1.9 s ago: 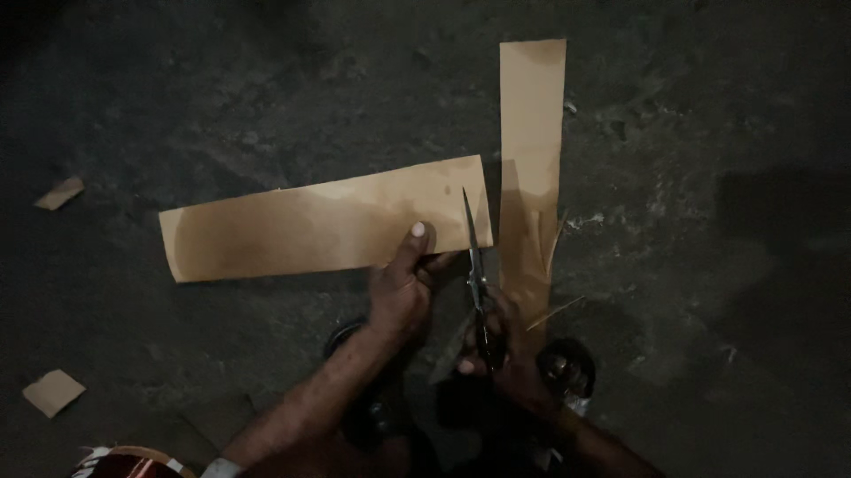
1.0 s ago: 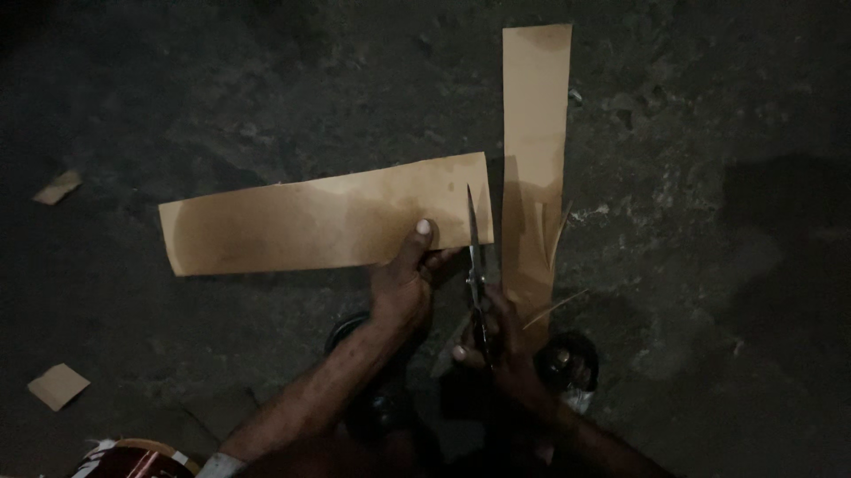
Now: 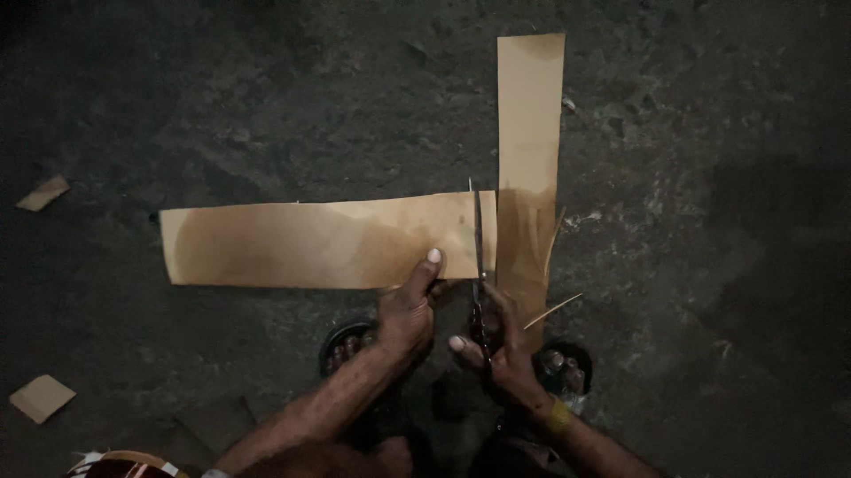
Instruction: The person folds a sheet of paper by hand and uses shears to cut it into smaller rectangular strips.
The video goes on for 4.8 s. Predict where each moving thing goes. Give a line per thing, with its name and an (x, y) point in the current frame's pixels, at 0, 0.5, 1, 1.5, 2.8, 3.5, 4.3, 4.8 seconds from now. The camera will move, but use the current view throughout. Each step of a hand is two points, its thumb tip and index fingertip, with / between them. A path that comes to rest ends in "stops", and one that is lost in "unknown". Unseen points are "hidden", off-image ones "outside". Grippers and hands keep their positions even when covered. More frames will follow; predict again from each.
folded brown paper sheet: (328, 243) (330, 259) (334, 272) (304, 233) (314, 242) (314, 246) (320, 254) (348, 271)
large metal shears: (480, 275) (478, 261) (503, 227) (467, 304) (465, 295) (461, 299) (472, 270) (503, 227)
left hand: (431, 256)/(439, 255) (434, 270)/(443, 273) (426, 298)/(435, 288) (386, 232)/(392, 220) (413, 248)/(411, 242) (410, 253)/(413, 249) (427, 275)/(431, 280) (426, 303)/(428, 282)
right hand: (454, 341)/(484, 285) (452, 326)/(480, 271) (466, 296)/(499, 242) (453, 385)/(480, 307) (448, 375)/(472, 304) (441, 373)/(467, 307) (446, 339)/(478, 281) (469, 294)/(501, 241)

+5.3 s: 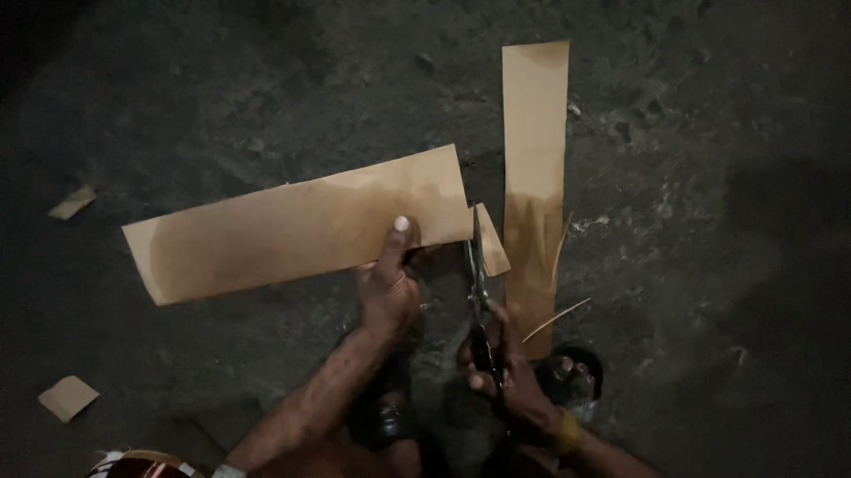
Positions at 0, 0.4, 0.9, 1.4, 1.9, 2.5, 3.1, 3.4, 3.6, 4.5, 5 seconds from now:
folded brown paper sheet: (303, 228) (281, 245) (292, 247) (287, 250) (293, 249) (302, 252) (321, 268) (338, 255) (277, 247) (306, 246) (306, 252)
large metal shears: (479, 295) (463, 294) (470, 287) (470, 286) (471, 287) (478, 273) (510, 226) (519, 217) (503, 288) (479, 286) (478, 289)
left hand: (406, 234)/(410, 216) (405, 232)/(407, 228) (421, 239)/(422, 241) (421, 240)/(423, 233) (425, 242)/(424, 237) (434, 265)/(437, 266) (437, 278)/(439, 278) (424, 269)/(427, 263) (411, 247)/(416, 229) (432, 235)/(434, 228) (434, 239)/(438, 241)
right hand: (466, 378)/(485, 304) (450, 381)/(475, 300) (454, 365)/(480, 291) (454, 364)/(478, 293) (451, 361)/(476, 294) (455, 341)/(481, 280) (470, 302)/(496, 251) (489, 291)/(524, 240) (481, 364)/(509, 293) (460, 362)/(488, 294) (459, 359)/(482, 298)

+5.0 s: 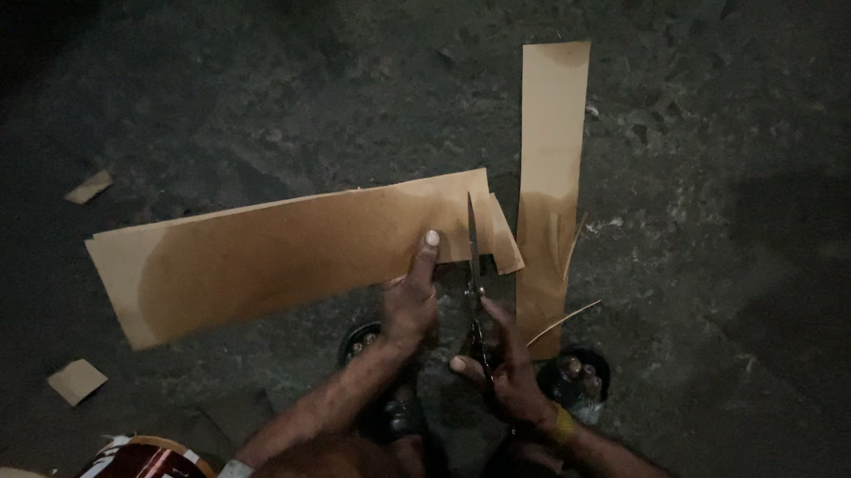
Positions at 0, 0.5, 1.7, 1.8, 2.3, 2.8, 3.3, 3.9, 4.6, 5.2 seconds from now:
folded brown paper sheet: (300, 254) (301, 259) (300, 267) (292, 248) (299, 252) (300, 254) (307, 257) (311, 268) (351, 265) (319, 254)
large metal shears: (476, 291) (475, 278) (506, 251) (492, 285) (467, 285) (467, 290) (470, 294) (474, 278) (521, 226) (467, 291)
left hand: (431, 241)/(436, 242) (435, 258)/(442, 264) (408, 258)/(411, 255) (400, 242)/(408, 247) (409, 236)/(416, 230) (411, 242)/(416, 235) (414, 242)/(420, 233) (425, 265)/(432, 265) (430, 285)/(434, 278) (410, 243)/(418, 241)
right hand: (456, 362)/(480, 300) (451, 348)/(483, 286) (483, 325)/(514, 265) (476, 357)/(501, 290) (449, 374)/(478, 292) (447, 371)/(478, 296) (447, 366)/(474, 304) (449, 349)/(477, 286) (484, 300)/(525, 242) (448, 381)/(476, 300)

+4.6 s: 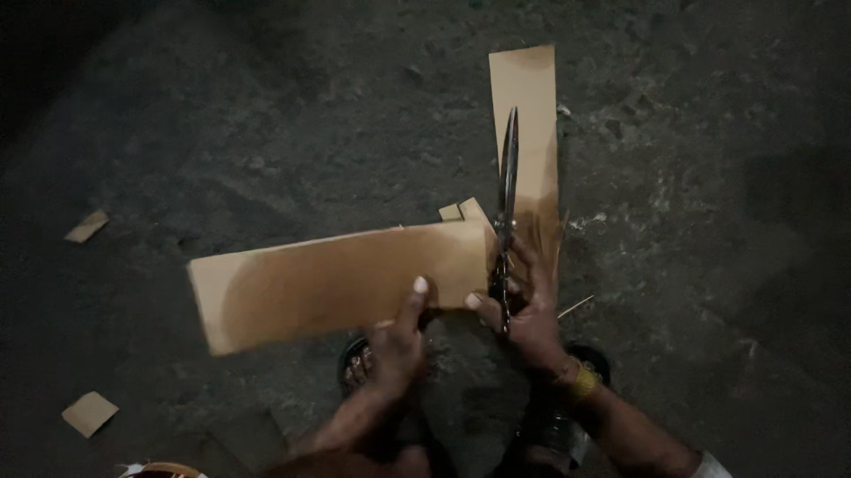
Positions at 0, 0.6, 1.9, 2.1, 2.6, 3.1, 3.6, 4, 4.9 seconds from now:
folded brown paper sheet: (340, 281) (306, 274) (315, 280) (324, 289) (323, 290) (350, 279) (322, 265) (331, 270) (329, 275)
large metal shears: (504, 226) (459, 295) (459, 294) (459, 287) (460, 274) (512, 217) (459, 306) stops
left hand: (419, 294)/(425, 285) (393, 254)/(403, 251) (405, 267)/(410, 268) (414, 274)/(421, 273) (417, 279)/(429, 291) (419, 294)/(421, 283) (394, 253)/(398, 254) (403, 259)/(399, 254) (401, 267)/(401, 258)
right hand: (474, 303)/(511, 242) (446, 387)/(469, 303) (447, 372)/(467, 302) (444, 362)/(470, 297) (442, 349)/(467, 284) (481, 295)/(519, 237) (454, 398)/(473, 310) (448, 390)/(471, 301) (448, 380)/(463, 313)

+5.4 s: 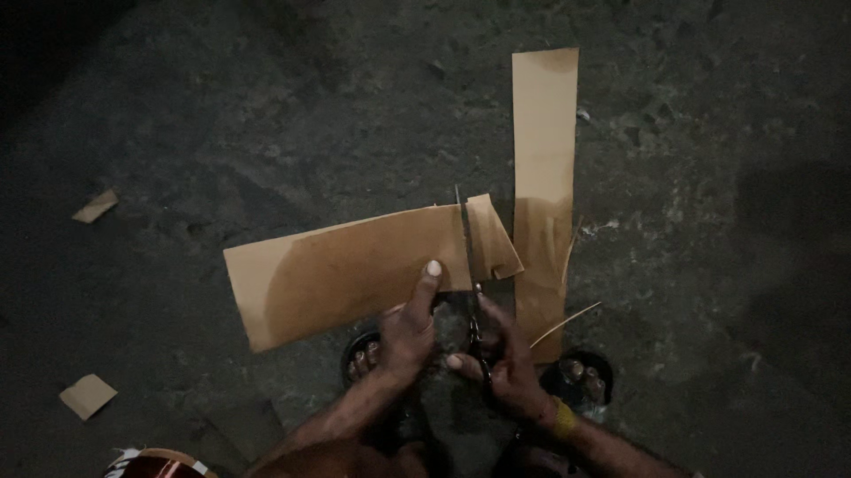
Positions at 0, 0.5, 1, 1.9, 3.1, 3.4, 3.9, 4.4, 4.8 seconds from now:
folded brown paper sheet: (354, 270) (347, 282) (350, 248) (365, 254) (372, 268) (377, 275) (388, 263) (370, 236) (382, 236)
large metal shears: (473, 287) (480, 263) (506, 280) (474, 306) (473, 286) (478, 274) (519, 242) (468, 295) (474, 290)
left hand: (433, 272)/(438, 272) (429, 288)/(437, 295) (414, 260)/(415, 245) (419, 255)/(418, 245) (432, 274)/(439, 271) (433, 284)/(436, 284) (425, 285)/(422, 270) (404, 238)/(412, 235) (420, 241)/(417, 234)
right hand: (455, 360)/(478, 299) (454, 340)/(484, 274) (485, 355)/(527, 284) (462, 392)/(486, 308) (451, 357)/(478, 295) (457, 347)/(480, 287) (490, 313)/(525, 255) (457, 388)/(481, 300) (457, 376)/(485, 293)

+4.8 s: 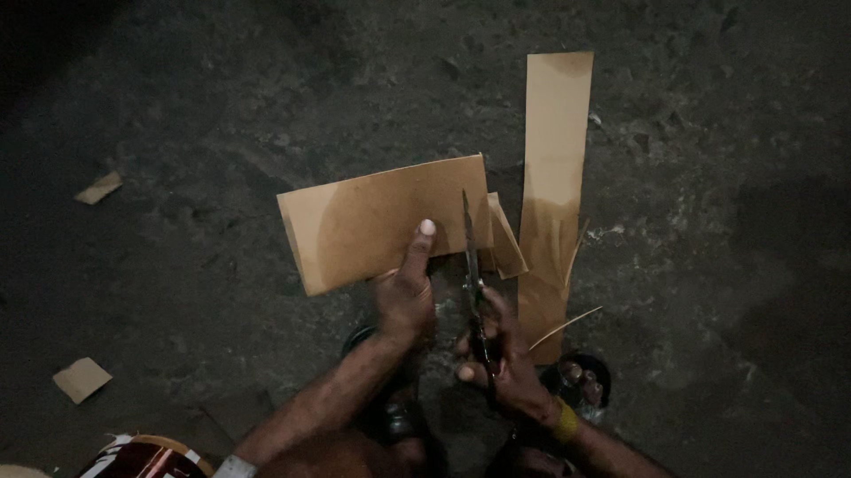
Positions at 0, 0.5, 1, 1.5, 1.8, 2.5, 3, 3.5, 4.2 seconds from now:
folded brown paper sheet: (387, 222) (392, 225) (398, 238) (405, 258) (384, 261) (374, 213) (398, 228) (400, 232) (411, 244)
large metal shears: (475, 283) (475, 286) (479, 272) (487, 267) (480, 260) (475, 299) (470, 296) (468, 298) (472, 283)
left hand: (426, 228)/(421, 223) (432, 232)/(423, 222) (438, 250)/(435, 249) (445, 267)/(442, 263) (436, 280)/(438, 291) (401, 225)/(408, 226) (424, 242)/(412, 231) (425, 243)/(418, 227) (438, 257)/(431, 251)
right hand: (454, 369)/(485, 287) (455, 357)/(481, 293) (454, 348)/(485, 282) (455, 342)/(485, 279) (457, 329)/(487, 268) (462, 380)/(489, 302) (449, 386)/(480, 299) (449, 376)/(480, 302) (446, 359)/(475, 293)

